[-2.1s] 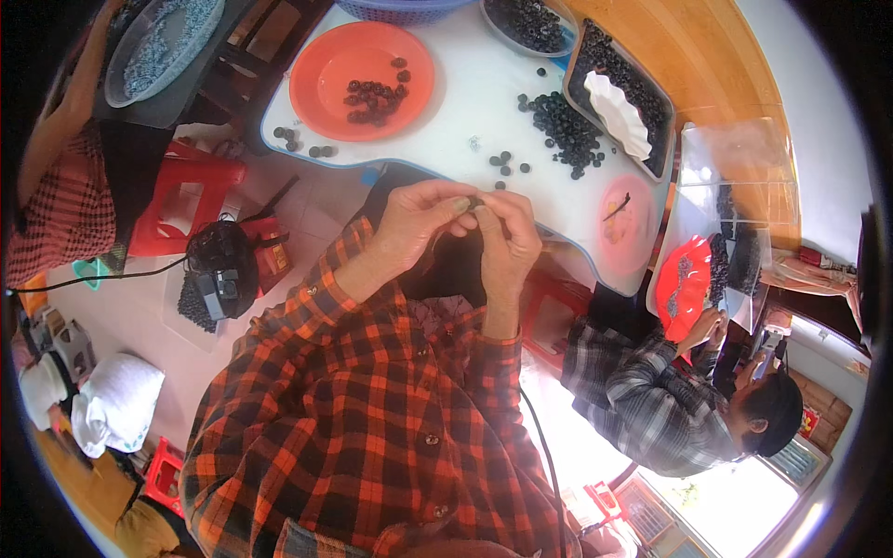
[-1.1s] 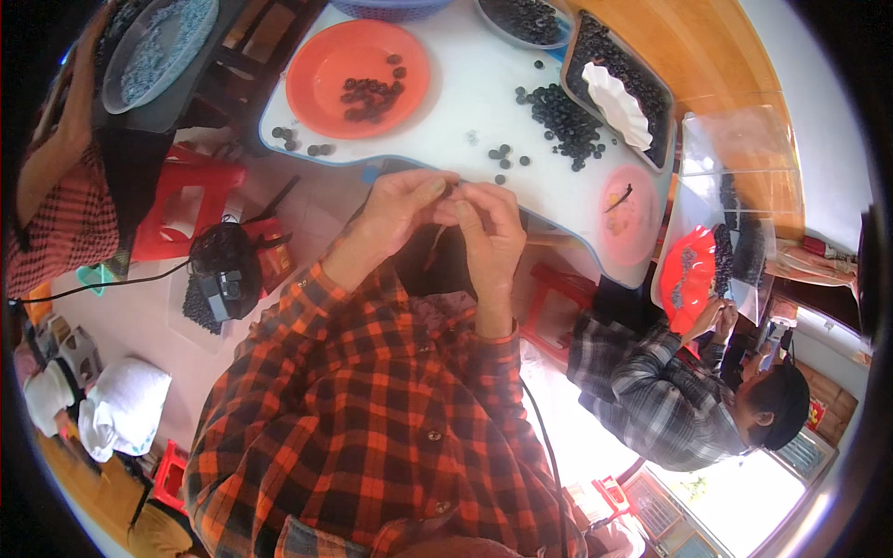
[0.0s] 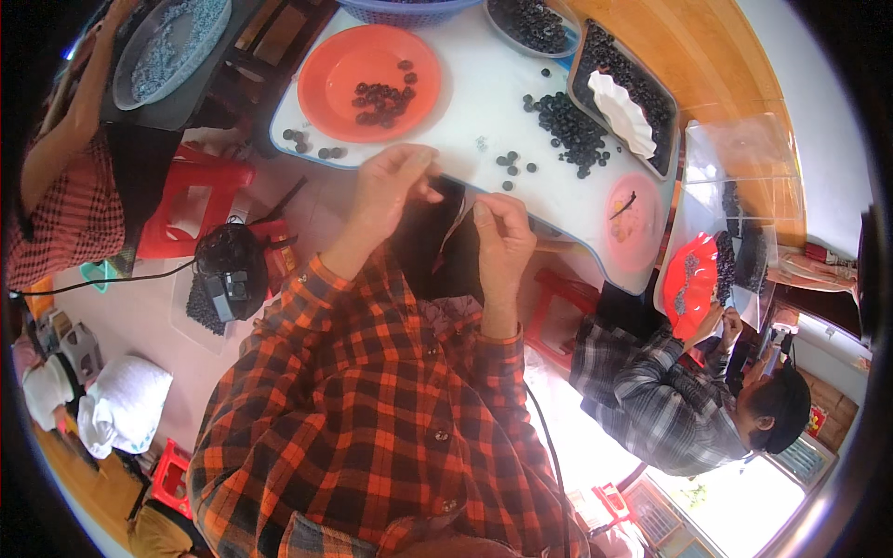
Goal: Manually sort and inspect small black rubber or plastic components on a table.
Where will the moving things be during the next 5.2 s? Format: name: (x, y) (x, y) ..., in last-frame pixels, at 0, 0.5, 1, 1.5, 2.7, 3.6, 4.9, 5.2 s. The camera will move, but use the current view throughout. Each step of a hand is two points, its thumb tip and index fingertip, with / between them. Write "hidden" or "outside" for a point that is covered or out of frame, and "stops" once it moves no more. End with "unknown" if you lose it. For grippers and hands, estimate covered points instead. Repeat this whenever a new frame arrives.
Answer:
small black round cap: (427, 169) (402, 100) hidden hidden hidden hidden hidden hidden
small black round cap: (508, 186) (508, 186) (508, 186) (508, 186) (508, 186) (505, 184) (476, 203) (476, 204)
left hand: (423, 153)/(438, 154) (397, 106)/(394, 96) (438, 157)/(439, 147) (431, 164)/(429, 156) (480, 204)/(482, 218) (495, 196)/(500, 183) (462, 189)/(480, 193) (466, 194)/(484, 196)
right hand: (481, 205)/(482, 200) (508, 204)/(509, 198) (491, 164)/(498, 150) (481, 157)/(489, 150) (490, 221)/(495, 215) (510, 222)/(515, 219) (491, 217)/(497, 210) (485, 217)/(490, 208)

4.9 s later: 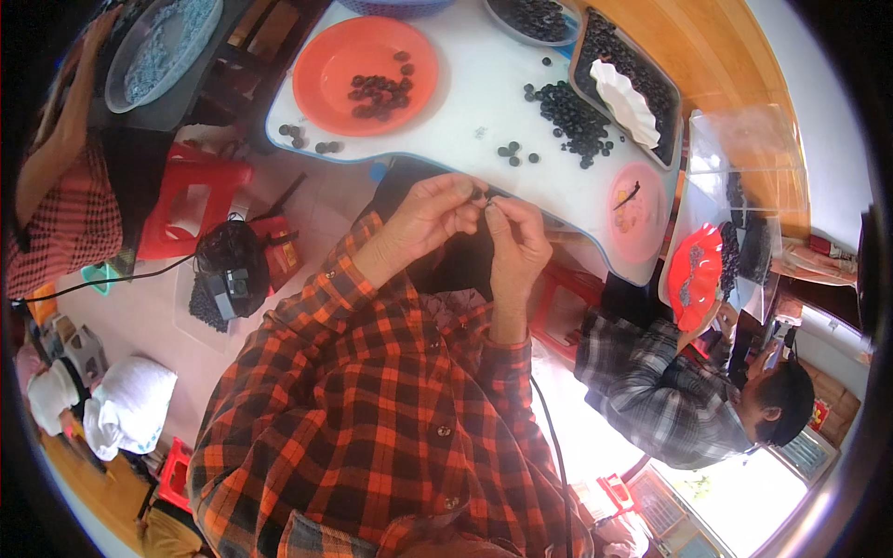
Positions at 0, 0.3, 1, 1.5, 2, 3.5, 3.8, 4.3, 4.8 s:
left hand: (463, 182)/(481, 185) (467, 187)/(485, 188) (466, 200)/(480, 203) (461, 193)/(473, 195) (464, 193)/(478, 195) (464, 184)/(480, 183) stops
right hand: (493, 210)/(498, 202) (487, 209)/(492, 200) (479, 214)/(484, 211) (513, 172)/(520, 156) (504, 172)/(509, 157) (488, 194)/(492, 186) (486, 195)/(491, 184) (495, 199)/(495, 184) (492, 203)/(508, 179)

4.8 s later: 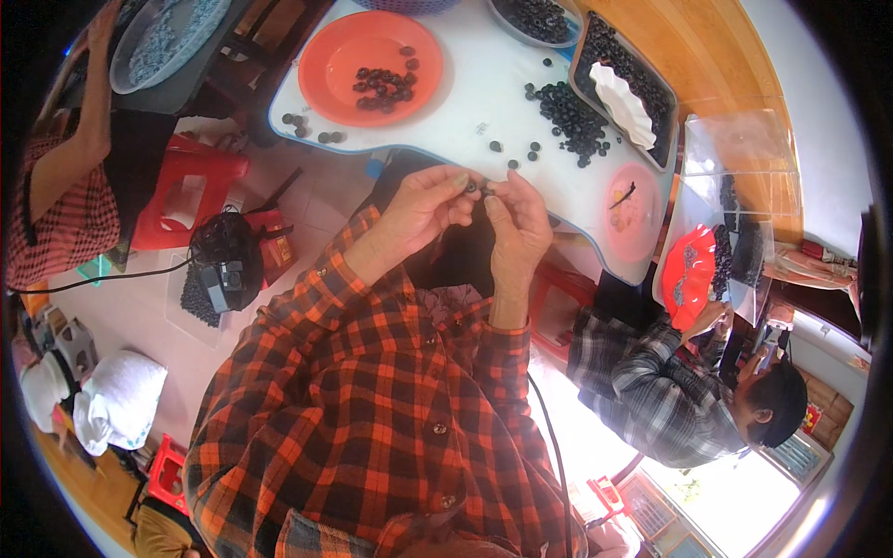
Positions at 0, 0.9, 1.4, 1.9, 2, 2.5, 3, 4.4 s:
small black round cap: (472, 186) (477, 188) (475, 189) (470, 187) (468, 187) (468, 194) (459, 191) (395, 81)
left hand: (458, 178)/(477, 179) (464, 182)/(478, 181) (463, 183)/(479, 182) (455, 183)/(471, 180) (455, 184)/(470, 181) (457, 190)/(463, 188) (448, 185)/(457, 184) (388, 89)/(384, 78)
right hand: (492, 198)/(508, 175) (486, 198)/(504, 178) (483, 198)/(500, 180) (476, 197)/(489, 177) (473, 198)/(488, 176) (468, 200)/(485, 173) (468, 200)/(492, 175) (513, 179)/(519, 171)

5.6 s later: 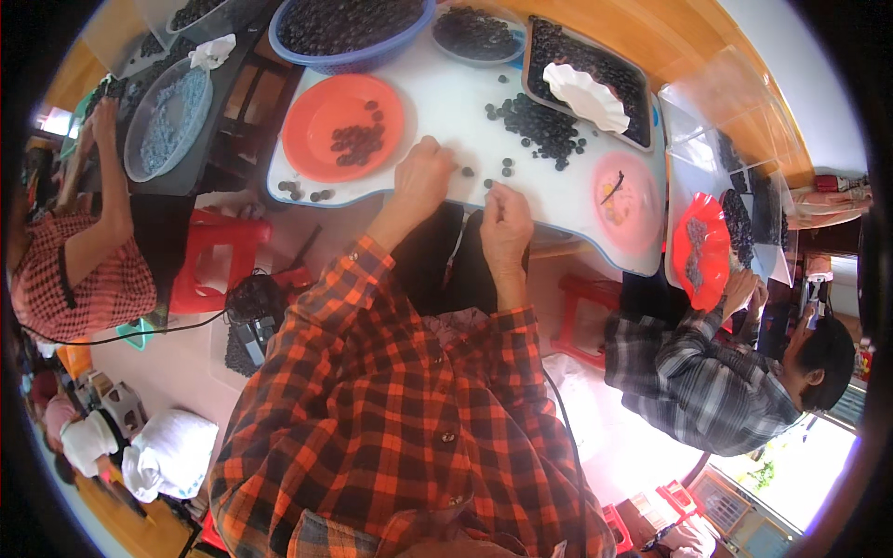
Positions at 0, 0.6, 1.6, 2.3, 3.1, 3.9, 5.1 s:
small black round cap: (467, 172) (467, 172) (467, 172) (467, 172) (467, 172) (465, 170) (463, 217)
left hand: (452, 164)/(448, 157) (455, 169)/(465, 174) (472, 191)/(481, 203) (473, 198)/(477, 203) (455, 191)/(453, 180) (459, 176)/(462, 160) (457, 213)/(461, 224)
right hand: (494, 195)/(497, 187) (488, 199)/(492, 190) (486, 205)/(487, 203) (489, 205)/(485, 207) (506, 197)/(508, 195) (504, 198)/(507, 187) (465, 224)/(472, 221)

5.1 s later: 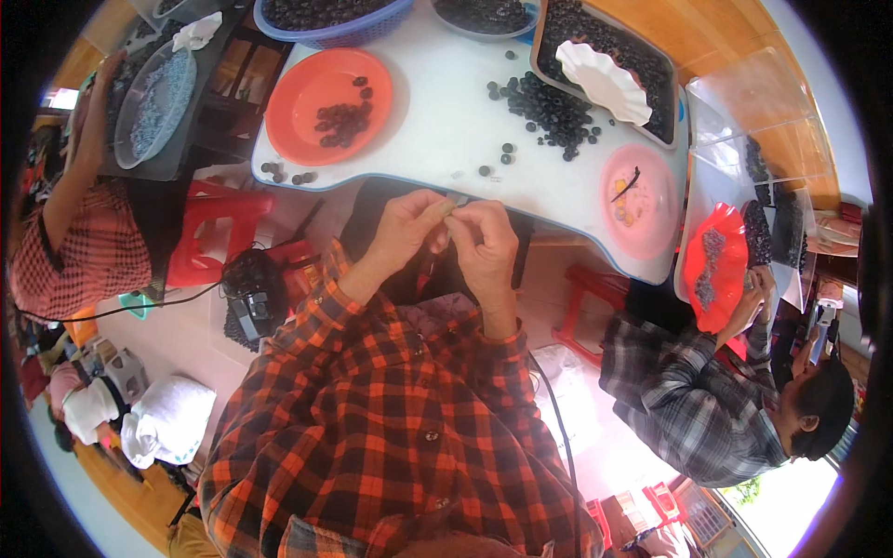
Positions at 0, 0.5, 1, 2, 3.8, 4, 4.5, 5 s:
small black round cap: (452, 208) (451, 207) (450, 208) (445, 199) (429, 194) (430, 193) (440, 204) (445, 210)
left hand: (447, 202)/(453, 212) (447, 200)/(452, 215) (447, 199)/(452, 214) (437, 188)/(450, 195) (421, 181)/(436, 186) (422, 180)/(437, 188) (435, 195)/(447, 202) (437, 201)/(454, 204)
right hand: (454, 215)/(462, 212) (457, 218)/(466, 219) (453, 217)/(466, 211) (470, 217)/(476, 207) (467, 186)/(465, 178) (446, 198)/(449, 192) (448, 210)/(455, 207) (482, 204)/(486, 203)

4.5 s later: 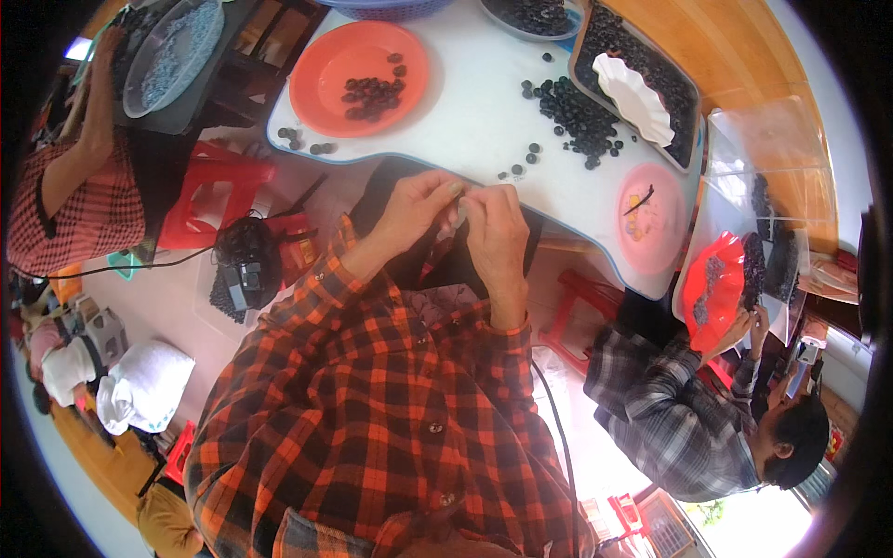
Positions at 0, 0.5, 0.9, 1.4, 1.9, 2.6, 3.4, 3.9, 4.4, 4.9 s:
right hand: (469, 200)/(476, 198) (501, 198)/(505, 199) (522, 185)/(526, 181) (515, 185)/(515, 175) (508, 179)/(508, 171) (487, 200)/(489, 187) (476, 207)/(486, 197) (474, 204)/(483, 194) stops

